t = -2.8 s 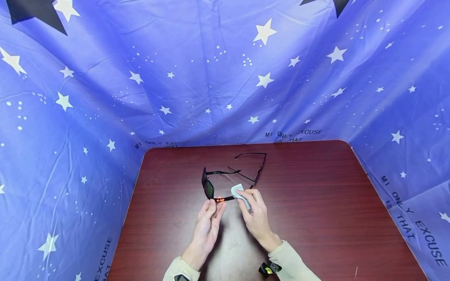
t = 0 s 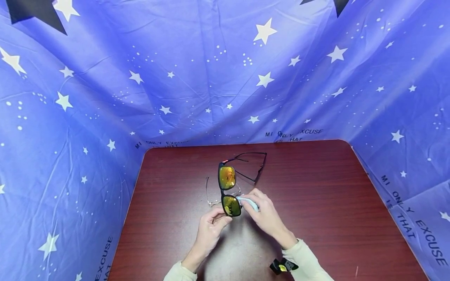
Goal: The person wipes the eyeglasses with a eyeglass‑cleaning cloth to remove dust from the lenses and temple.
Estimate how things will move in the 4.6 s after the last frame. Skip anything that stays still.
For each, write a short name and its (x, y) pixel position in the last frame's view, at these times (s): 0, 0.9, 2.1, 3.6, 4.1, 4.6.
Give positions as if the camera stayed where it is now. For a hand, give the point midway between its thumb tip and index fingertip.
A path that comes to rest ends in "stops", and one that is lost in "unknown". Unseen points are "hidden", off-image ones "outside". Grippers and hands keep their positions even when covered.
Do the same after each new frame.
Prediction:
black sunglasses with yellow mirrored lenses: (228, 192) (229, 193) (231, 194) (230, 195) (231, 196) (246, 208)
light blue cleaning cloth: (248, 202) (249, 200) (248, 207) (251, 202) (253, 191) (257, 186)
left hand: (238, 216) (238, 217) (238, 219) (238, 220) (238, 225) (246, 236)
right hand: (247, 201) (248, 200) (245, 208) (252, 201) (257, 193) (261, 187)

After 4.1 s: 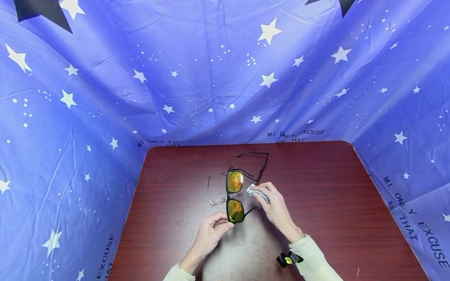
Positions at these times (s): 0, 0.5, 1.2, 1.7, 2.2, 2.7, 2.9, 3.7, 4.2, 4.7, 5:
black sunglasses with yellow mirrored lenses: (233, 196) (248, 207) (250, 209) (250, 209) (247, 211) (248, 214) (248, 214) (248, 218) (244, 215) (249, 220) (250, 220)
light blue cleaning cloth: (255, 191) (259, 186) (267, 188) (266, 187) (267, 187) (264, 184) (265, 185) (264, 183) (266, 190) (257, 182) (258, 182)
left hand: (240, 224) (248, 236) (249, 238) (248, 238) (247, 240) (249, 241) (249, 242) (248, 242) (245, 240) (248, 243) (248, 243)
right hand: (259, 193) (263, 187) (270, 186) (268, 186) (268, 186) (268, 185) (269, 186) (269, 185) (272, 188) (267, 188) (267, 187)

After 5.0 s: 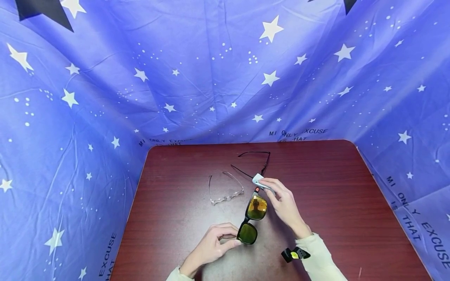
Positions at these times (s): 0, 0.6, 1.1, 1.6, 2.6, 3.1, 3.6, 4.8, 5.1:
black sunglasses with yellow mirrored lenses: (251, 220) (250, 219) (250, 220) (248, 216) (247, 215) (224, 191) (203, 177) (196, 181) (196, 182)
light blue cleaning cloth: (259, 182) (256, 179) (254, 180) (253, 180) (256, 180) (262, 189) (263, 194) (262, 197) (261, 197)
left hand: (249, 243) (249, 241) (248, 240) (248, 239) (244, 237) (227, 214) (201, 196) (198, 195) (213, 199)
right hand: (269, 187) (266, 187) (267, 188) (264, 186) (266, 185) (271, 191) (271, 196) stops

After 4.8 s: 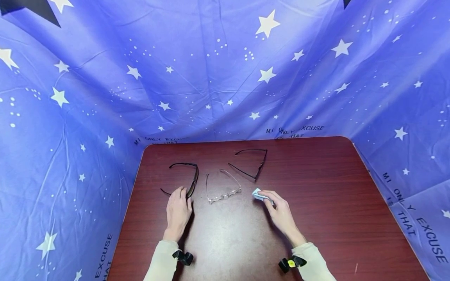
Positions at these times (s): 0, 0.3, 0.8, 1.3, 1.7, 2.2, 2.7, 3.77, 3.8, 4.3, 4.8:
light blue cleaning cloth: (259, 195) (259, 196) (259, 196) (257, 196) (254, 195) (247, 195) (235, 205) (240, 194) (241, 192) (233, 203) (236, 200)
thin metal-framed clear eyeglasses: (224, 196) (224, 196) (227, 195) (229, 197) (233, 195) (243, 191) stops
left hand: (194, 195) (210, 198) (219, 200) (221, 205) (225, 206) (236, 208) (239, 210) (238, 207) stops
right hand: (267, 196) (266, 197) (267, 198) (266, 198) (261, 197) (252, 200) (241, 208) (245, 198) (246, 197) (239, 207) (243, 203)

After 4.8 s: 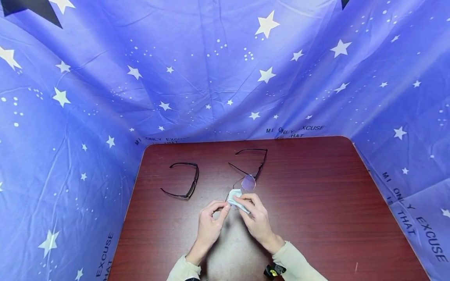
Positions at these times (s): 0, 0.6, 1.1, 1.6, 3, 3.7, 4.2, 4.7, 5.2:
light blue cleaning cloth: (236, 199) (240, 192) (234, 199) (234, 199) (239, 192) (241, 194) (257, 181) (253, 182) (247, 192)
right hand: (243, 203) (246, 197) (241, 203) (242, 203) (245, 197) (249, 199) (262, 185) (259, 187) (254, 195)

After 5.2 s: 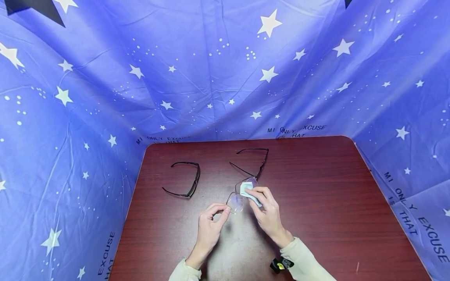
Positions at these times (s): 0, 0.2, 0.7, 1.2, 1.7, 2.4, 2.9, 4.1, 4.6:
light blue cleaning cloth: (248, 191) (250, 187) (248, 191) (256, 181) (250, 188) (247, 189) (256, 179) (265, 186) (262, 188)
right hand: (255, 195) (257, 191) (255, 195) (262, 186) (257, 193) (255, 193) (262, 183) (271, 188) (268, 191)

